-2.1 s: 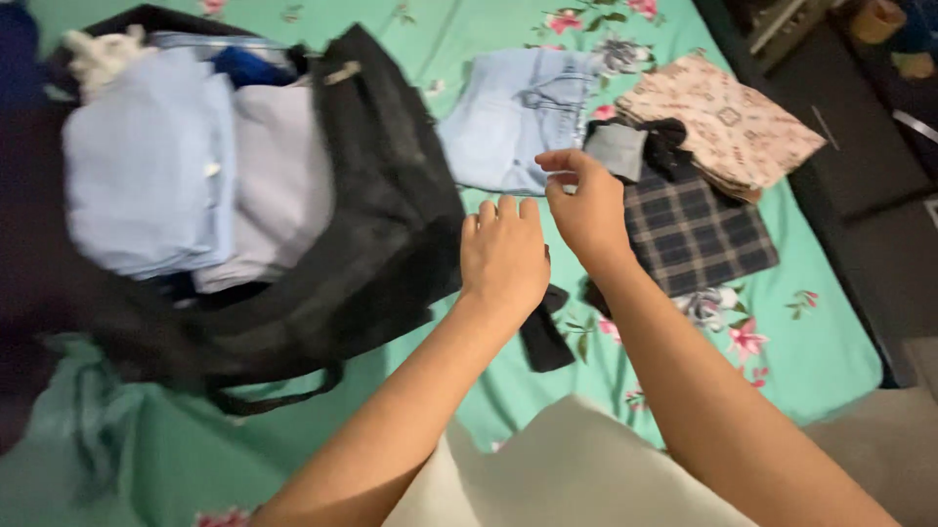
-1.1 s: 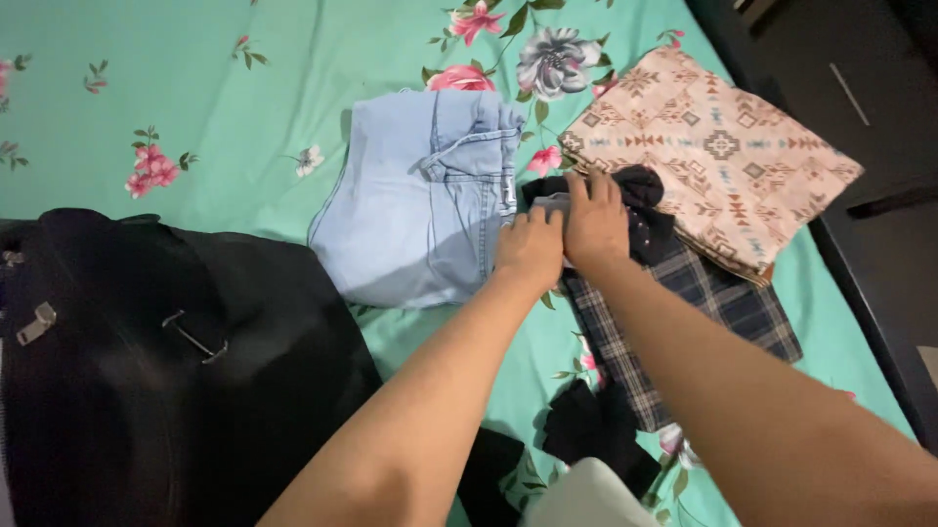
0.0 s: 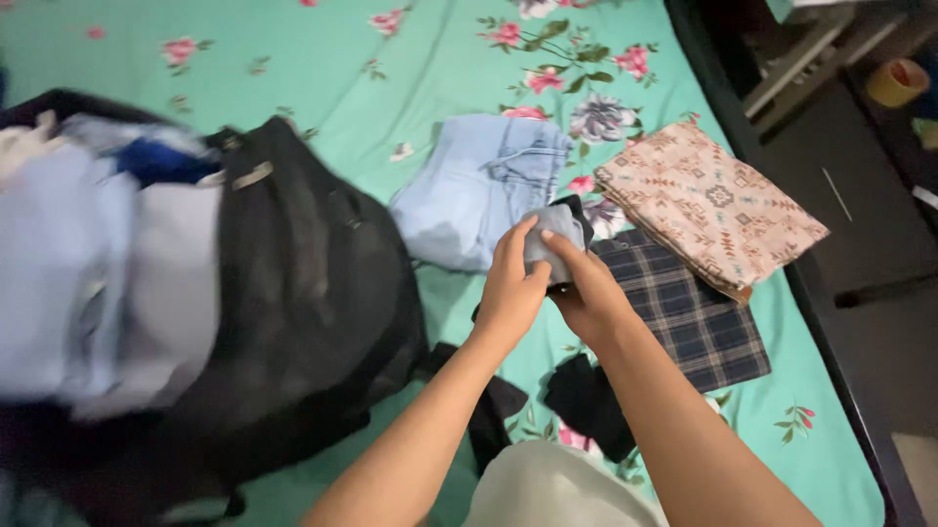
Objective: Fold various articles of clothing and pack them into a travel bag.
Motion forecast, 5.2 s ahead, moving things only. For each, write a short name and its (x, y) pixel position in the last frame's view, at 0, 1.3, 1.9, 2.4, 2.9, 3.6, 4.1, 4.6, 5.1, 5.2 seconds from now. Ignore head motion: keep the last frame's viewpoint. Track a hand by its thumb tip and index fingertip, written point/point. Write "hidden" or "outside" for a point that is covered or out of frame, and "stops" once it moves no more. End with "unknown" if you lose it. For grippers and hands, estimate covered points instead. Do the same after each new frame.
gray and black sock bundle: (557, 242) (54, 381) hidden hidden hidden hidden hidden hidden hidden hidden
black duffel bag: (183, 300) (183, 300) (183, 300) (183, 300) (183, 300) (170, 302) (183, 298) (175, 304) (148, 319) (141, 319)
left hand: (541, 265)/(533, 216) (7, 476)/(14, 474) (43, 462)/(45, 472) (112, 317)/(113, 320) (245, 207)/(245, 190) (273, 188)/(280, 187) (301, 174)/(290, 183) (306, 213)/(294, 218) (331, 289)/(313, 284) (333, 302)/(315, 296)
right hand: (552, 240)/(548, 240) (96, 409)/(94, 334) (252, 378)/(269, 377) (158, 311)/(181, 299) (276, 221)/(286, 201) (310, 172)/(339, 196) (317, 207)/(333, 211) (308, 246)/(324, 259) (329, 316)/(352, 313) (331, 331)/(350, 335)

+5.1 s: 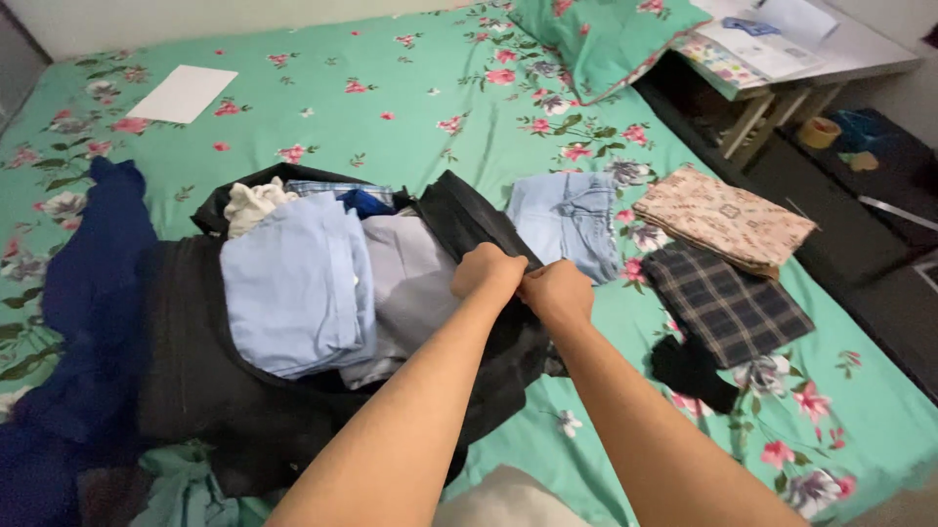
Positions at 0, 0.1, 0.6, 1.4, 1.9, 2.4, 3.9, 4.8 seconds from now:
black duffel bag: (344, 329) (341, 330) (345, 333) (340, 333) (374, 293) stops
folded teal garment: (183, 486) (183, 486) (183, 486) (183, 486) (183, 486) (183, 486) (183, 486) outside
left hand: (521, 261)/(497, 267) (527, 268)/(502, 274) (546, 286)/(516, 295) (529, 289)/(503, 306) (508, 296)/(502, 302) (474, 353)/(469, 357) outside (235, 471)/(220, 452)
right hand: (520, 283)/(530, 283) (525, 292)/(533, 299) (542, 319)/(551, 321) (548, 339)/(559, 344) (521, 319)/(509, 281) (498, 382)/(476, 350) outside (267, 474)/(272, 468)

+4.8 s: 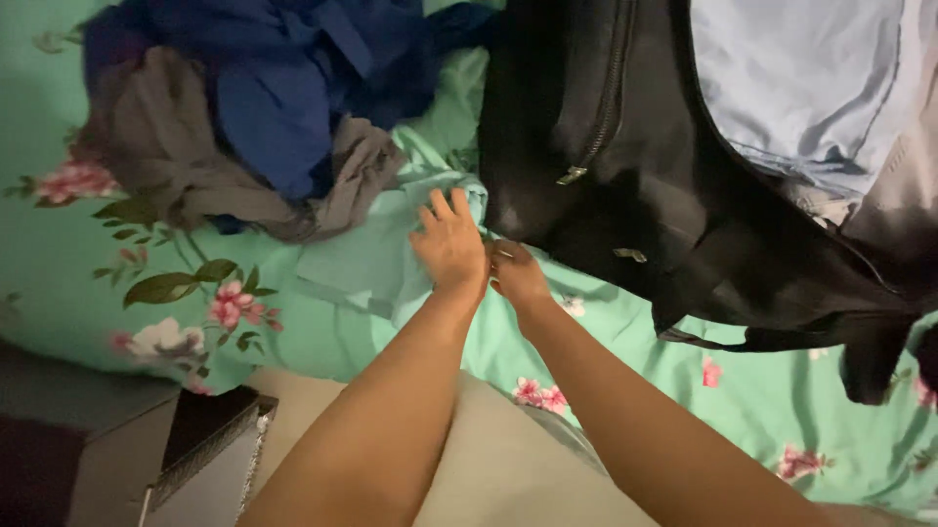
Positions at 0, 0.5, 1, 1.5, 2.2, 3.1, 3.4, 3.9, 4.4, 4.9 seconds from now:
folded teal garment: (388, 252) (403, 248) (528, 277) (696, 321) outside (901, 80) (880, 79) (879, 103) stops
left hand: (462, 229)/(456, 200) (468, 246)/(448, 220) (666, 189)/(591, 140) (602, 185)/(585, 165) outside (856, 78)/outside (837, 163)/(887, 70) (761, 160)/(783, 85) (546, 177)/(535, 127) (364, 190)/(357, 175)
right hand: (492, 253)/(486, 245) (500, 237)/(488, 227) (601, 207)/(537, 190) (923, 288)/(790, 235) outside outside (831, 140)/(891, 74) (815, 156)/(896, 81) (581, 201)/(565, 135) (429, 230)/(397, 162)

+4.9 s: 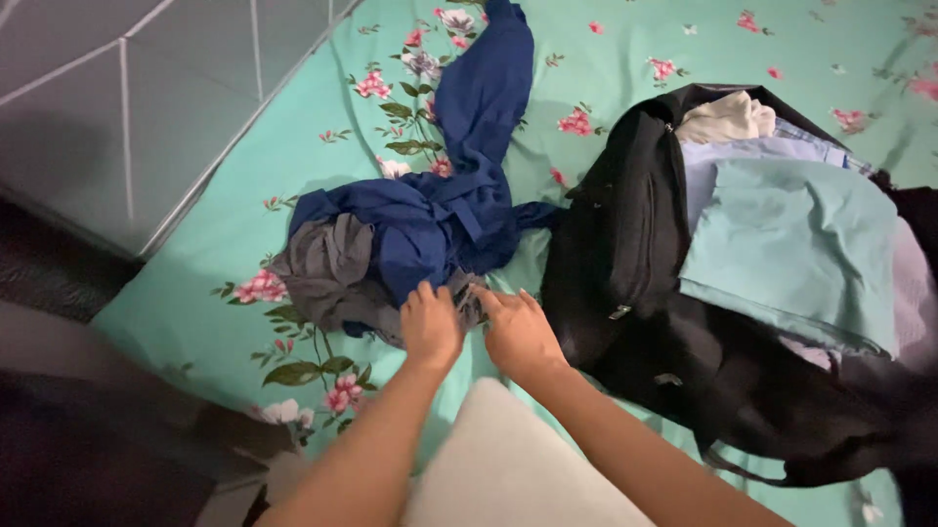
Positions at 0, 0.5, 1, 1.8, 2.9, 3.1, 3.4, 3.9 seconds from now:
dark gray shirt: (356, 285) (353, 291) (351, 289) (432, 282) (617, 381) (629, 401) (645, 391) (669, 435)
left hand: (448, 305)/(444, 296) (411, 342)/(406, 332) (395, 341)/(398, 339) (571, 272)/(560, 279) (625, 311)/(576, 338) (634, 356)/(612, 360) (630, 329)/(627, 318) (666, 378)/(666, 381)
right hand: (497, 330)/(479, 285) (453, 349)/(448, 308) (453, 354)/(456, 316) (478, 313)/(473, 299) (692, 342)/(666, 313) (712, 339)/(680, 324) (725, 340)/(696, 324) (715, 345)/(690, 346)

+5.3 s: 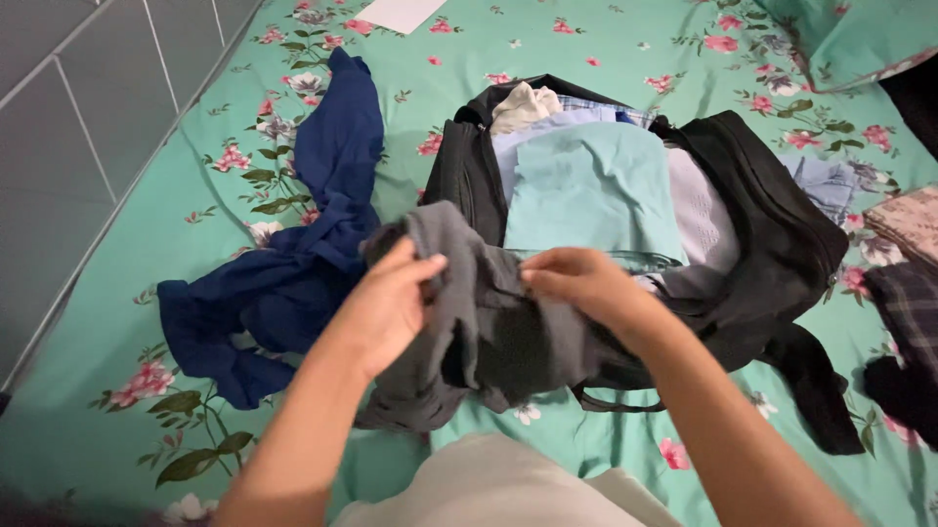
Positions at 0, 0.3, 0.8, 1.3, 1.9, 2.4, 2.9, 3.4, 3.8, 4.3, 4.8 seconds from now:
dark gray shirt: (476, 322) (487, 358) (476, 314) (476, 322) (494, 350) (533, 356) (536, 368) (543, 336) (545, 335) (538, 336) (536, 348)
left hand: (437, 257)/(451, 229) (520, 292)/(521, 284) (587, 331)/(566, 320) (640, 360)/(613, 352) (574, 323)/(574, 311) (506, 286)/(485, 263) (561, 306)/(559, 297) (485, 262)/(459, 266) (489, 276)/(458, 268) (444, 249)/(454, 229) (401, 245)/(420, 252)
right hand: (535, 277)/(533, 270) (484, 314)/(466, 315) (499, 348)/(485, 334) (481, 335)/(465, 312) (533, 293)/(538, 296) (535, 281)/(542, 282) (552, 256)/(559, 256) (544, 282)/(550, 280) (554, 293)/(558, 290) (569, 308)/(568, 303) (594, 323)/(585, 317)

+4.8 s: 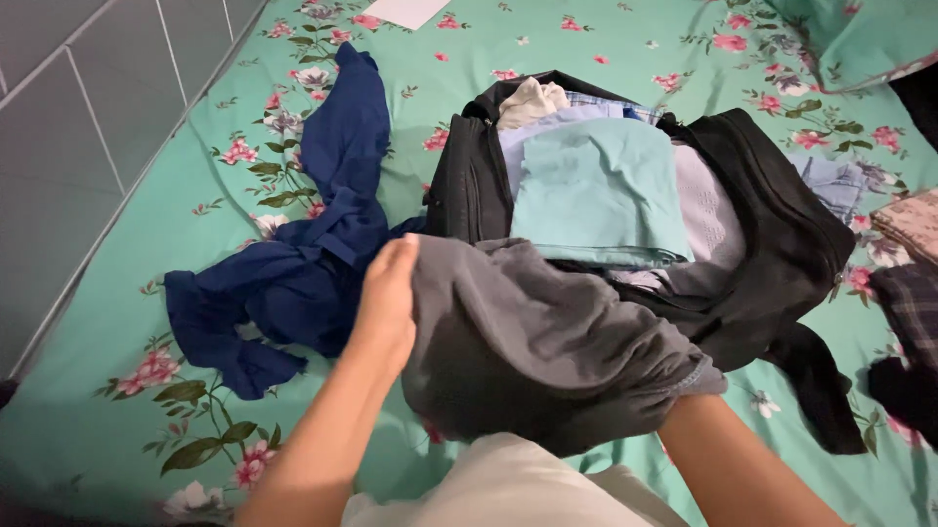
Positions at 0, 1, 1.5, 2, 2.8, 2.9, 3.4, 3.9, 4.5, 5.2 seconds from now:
dark gray shirt: (545, 344) (537, 365) (438, 416) (465, 402) (444, 415) (442, 415) (430, 420) (443, 416) (425, 478) (433, 499)
left hand: (413, 239)/(432, 247) (403, 276)/(415, 268) (359, 273)/(361, 260) (297, 316)/(307, 314) (202, 352)/(214, 361) (193, 352)/(209, 353) (120, 359)/(132, 353) (208, 345)/(178, 326) (445, 431)/(449, 382) (431, 445)/(425, 414)
right hand: (603, 321)/(594, 315) (639, 338)/(606, 323) (647, 426)/(524, 395) (648, 368)/(659, 364) (688, 375)/(687, 384) (696, 374)/(685, 374) (728, 388)/(725, 363) (704, 361)/(690, 341) (478, 385)/(488, 356) (491, 398)/(477, 389)

